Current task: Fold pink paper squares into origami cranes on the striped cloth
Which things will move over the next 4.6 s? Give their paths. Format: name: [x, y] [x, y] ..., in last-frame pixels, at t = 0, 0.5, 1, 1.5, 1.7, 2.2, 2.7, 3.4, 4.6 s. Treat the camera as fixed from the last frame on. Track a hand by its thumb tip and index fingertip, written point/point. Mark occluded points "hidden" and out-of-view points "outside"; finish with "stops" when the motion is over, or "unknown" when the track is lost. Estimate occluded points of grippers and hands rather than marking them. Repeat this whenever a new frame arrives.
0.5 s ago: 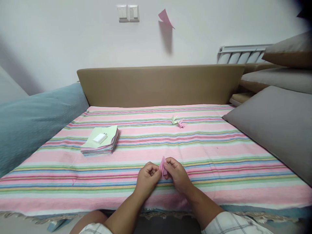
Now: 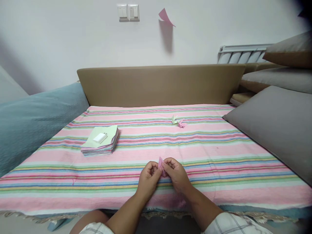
left hand: [163, 168]/[161, 170] [163, 167]/[159, 170] [162, 168]/[161, 168] [161, 167]/[160, 163] [161, 167]/[159, 165] [163, 169]/[161, 168] [165, 170]/[161, 170] [165, 173]/[160, 179] [168, 175]/[160, 184]

